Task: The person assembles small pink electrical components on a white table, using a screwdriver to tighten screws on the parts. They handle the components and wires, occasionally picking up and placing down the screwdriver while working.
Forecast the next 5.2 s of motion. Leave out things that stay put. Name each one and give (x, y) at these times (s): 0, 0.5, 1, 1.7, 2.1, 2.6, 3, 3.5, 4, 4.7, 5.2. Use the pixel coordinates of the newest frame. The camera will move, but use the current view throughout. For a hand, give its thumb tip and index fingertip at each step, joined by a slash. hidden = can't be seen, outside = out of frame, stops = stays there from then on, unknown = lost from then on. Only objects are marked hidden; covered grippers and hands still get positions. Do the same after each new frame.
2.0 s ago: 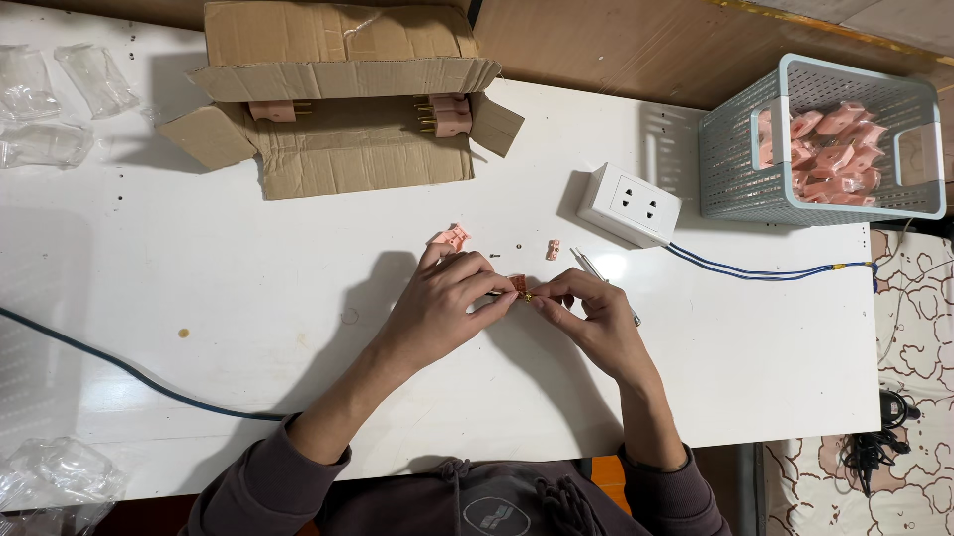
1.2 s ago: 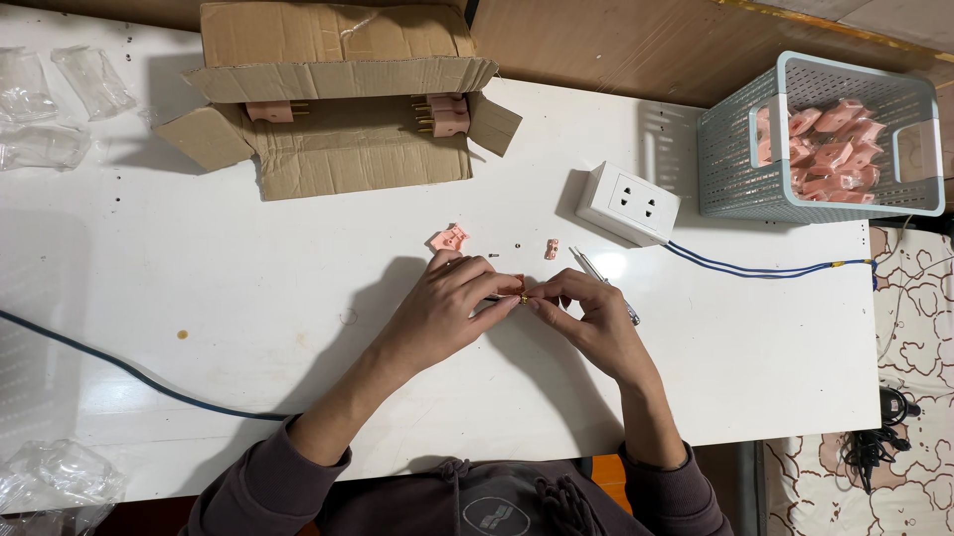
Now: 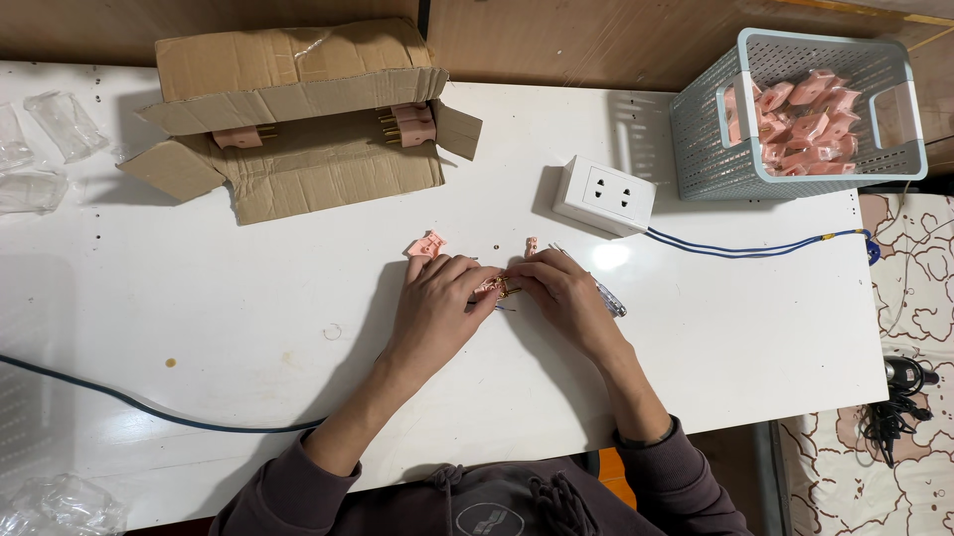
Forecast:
clear-handled screwdriver: (605, 293) (605, 293) (605, 293) (605, 293) (581, 277) (605, 288) (563, 282) (541, 279) (536, 278) (532, 279) (516, 277)
left hand: (496, 290)/(498, 273) (496, 282)/(497, 276) (497, 294)/(498, 276) (498, 297)/(498, 288) (494, 295)/(496, 288) (489, 294)/(490, 289) (492, 296)/(489, 294) (491, 294)/(488, 290) (494, 294)/(489, 288) stops
right hand: (516, 279)/(508, 274) (515, 277)/(509, 272) (519, 282)/(513, 277) (522, 282)/(511, 278) (568, 284)/(570, 260) (609, 299)/(625, 283) (571, 290)/(585, 259) (547, 288)/(560, 273) (545, 286)/(553, 271) (539, 282)/(546, 266) (531, 279)/(522, 257)

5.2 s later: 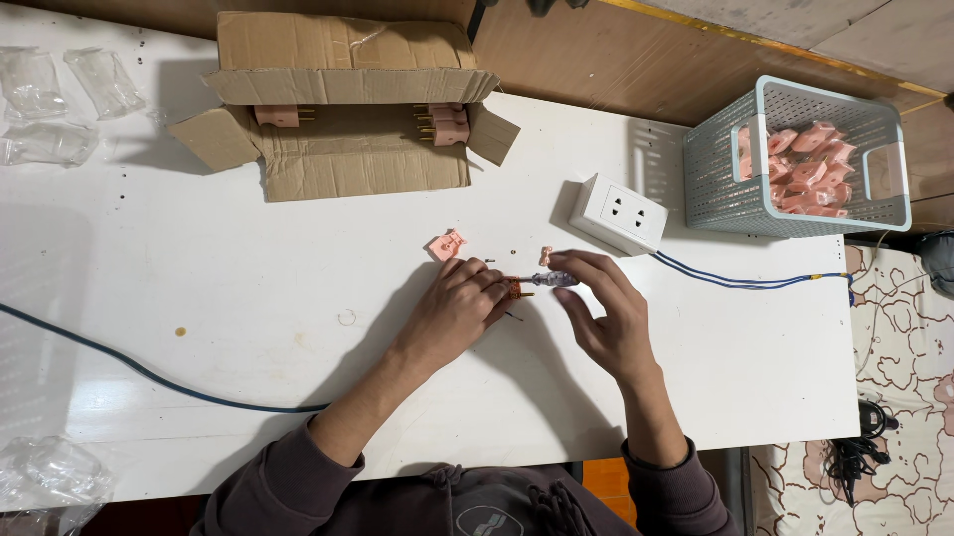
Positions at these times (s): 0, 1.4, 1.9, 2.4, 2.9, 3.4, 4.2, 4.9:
clear-handled screwdriver: (547, 278) (546, 275) (540, 275) (544, 272) (546, 275) (551, 279) (609, 279) (595, 287)
right hand: (557, 284)/(552, 261) (559, 279)/(568, 255) (551, 278)/(553, 261) (549, 287)/(548, 256) (571, 281)/(549, 266) (547, 288)/(570, 273) (613, 303)/(639, 300) (588, 338)/(591, 324)

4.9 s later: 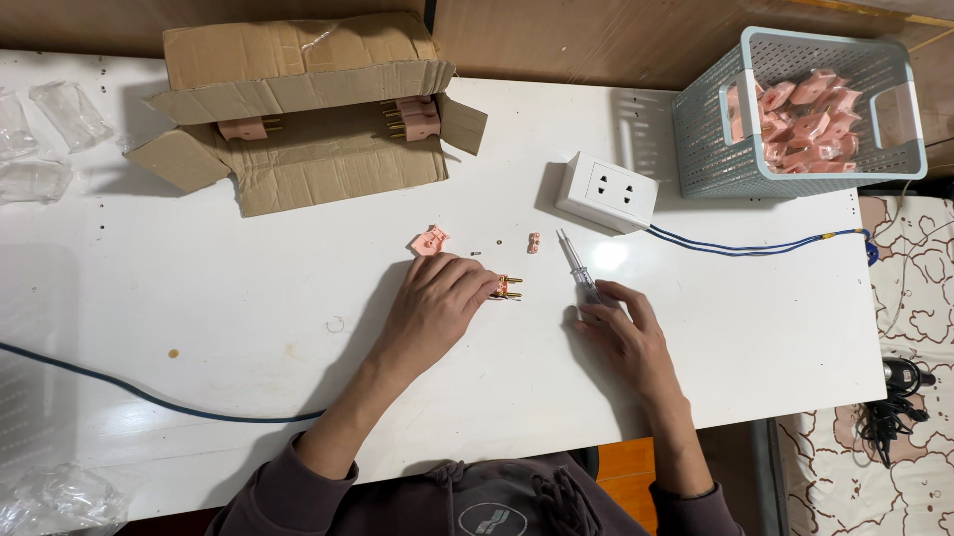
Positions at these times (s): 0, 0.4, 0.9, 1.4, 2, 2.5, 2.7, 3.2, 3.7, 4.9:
brass plug pin: (511, 295) (512, 294) (513, 292) (514, 291) (531, 289) (525, 296) (519, 302) stops
dark blue power cable: (164, 405) (154, 396) (150, 393) (145, 391) (150, 389) (147, 390) (147, 389) (149, 390) (154, 391) (158, 392)
left hand: (494, 286)/(492, 280) (485, 268)/(495, 251) (498, 302)/(494, 276) (490, 294)/(486, 289) (492, 286)/(489, 283) (513, 311)/(505, 291) (510, 300)/(507, 290) (516, 313)/(513, 287) (507, 299)/(505, 293) (504, 298)/(500, 295)
right hand: (584, 323)/(586, 308) (518, 300)/(514, 287) (511, 298)/(513, 287) (515, 294)/(515, 288) (536, 292)/(527, 281) (532, 304)/(526, 295) (526, 305)/(518, 296) (520, 310)/(513, 300) stops

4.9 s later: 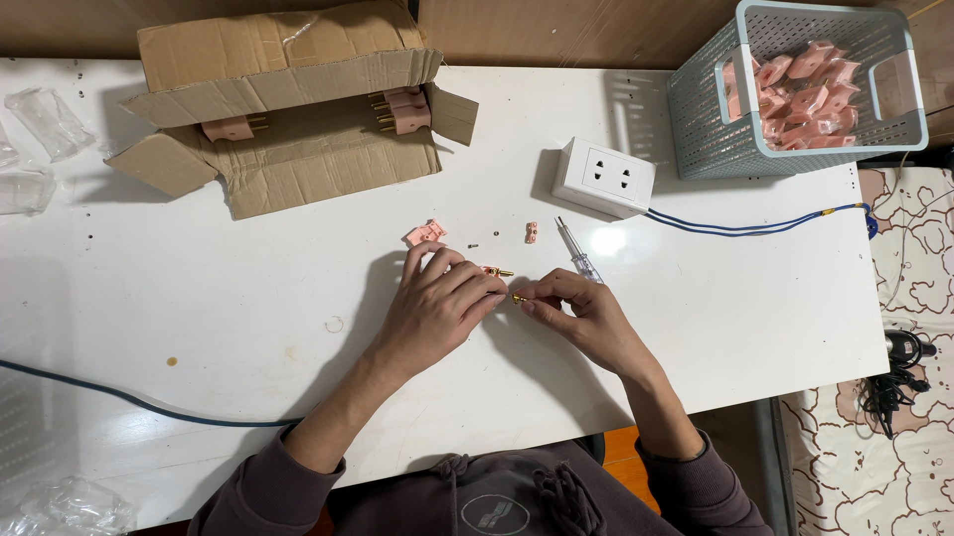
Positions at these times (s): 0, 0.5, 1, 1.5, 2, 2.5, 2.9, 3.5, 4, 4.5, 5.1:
brass plug pin: (519, 299) (514, 301) (500, 290) (494, 290) (493, 290) (492, 290) (492, 289) (490, 292) (490, 292) hidden hidden
left hand: (501, 292)/(497, 290) (504, 300)/(504, 292) (490, 295)/(491, 284) (476, 294)/(485, 279) (482, 299)/(483, 289) (474, 295)/(476, 288) (471, 295)/(470, 292) (482, 298)/(478, 287) (473, 298)/(472, 291) (479, 298)/(479, 290) (478, 299)/(480, 295)
right hand: (523, 308)/(516, 296) (517, 308)/(510, 298) (507, 300)/(503, 289) (505, 298)/(498, 289) (503, 296)/(498, 289) (503, 293)/(497, 288) (501, 290)/(498, 285) (499, 292)/(495, 286) (500, 295)/(496, 289) stops

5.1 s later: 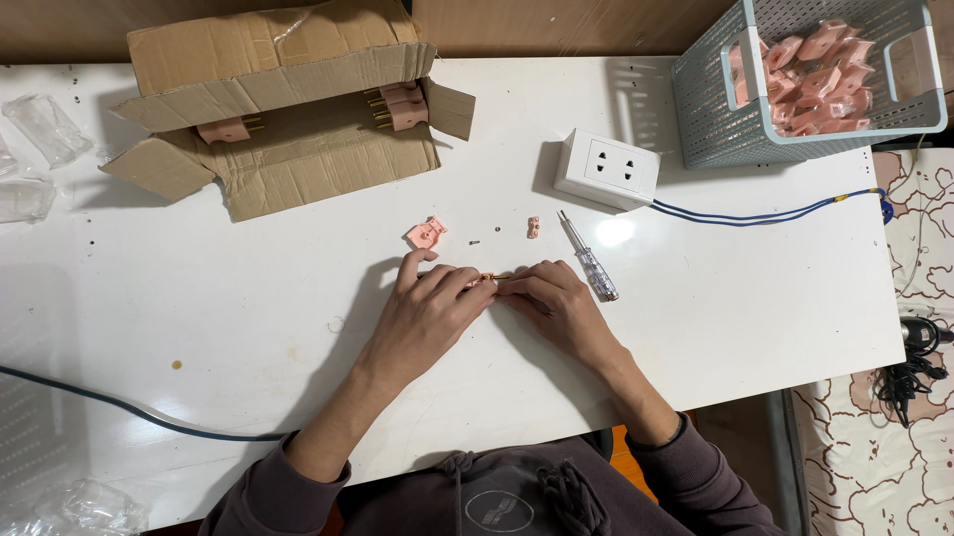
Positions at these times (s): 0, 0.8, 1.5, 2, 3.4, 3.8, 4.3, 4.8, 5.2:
clear-handled screwdriver: (589, 259) (589, 259) (589, 259) (589, 259) (586, 261) (599, 265) (560, 295) (537, 292) (532, 293)
right hand: (502, 298)/(498, 293) (506, 299)/(502, 294) (507, 298)/(503, 293) (508, 297)/(500, 294) (571, 281)/(574, 262) (603, 280)/(614, 265) (566, 306)/(570, 281) (538, 302)/(548, 281) (533, 301)/(544, 281)

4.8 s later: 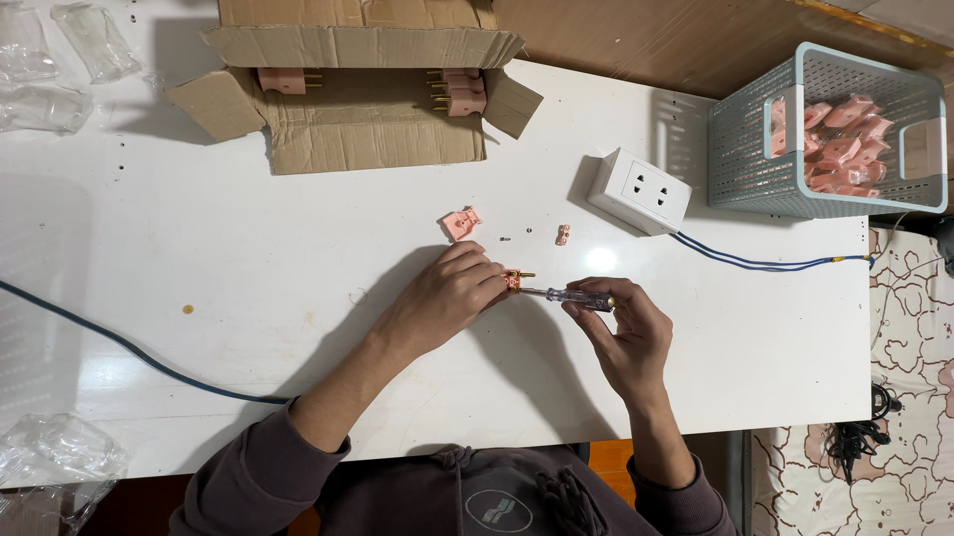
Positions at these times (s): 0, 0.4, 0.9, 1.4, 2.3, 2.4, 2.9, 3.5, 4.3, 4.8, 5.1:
clear-handled screwdriver: (571, 296) (567, 296) (551, 289) (544, 290) (545, 289) (543, 290) (545, 286) (538, 290) (538, 287) (544, 295) (551, 296)
right hand: (568, 306)/(583, 288) (563, 304)/(579, 286) (556, 296)/(555, 273) (563, 291)/(555, 282) (559, 299)/(542, 283) (561, 291)/(540, 283) (567, 292)/(554, 281) (539, 320)/(522, 289) (551, 300)/(550, 283) (537, 305)/(547, 281) (537, 318)/(566, 291)

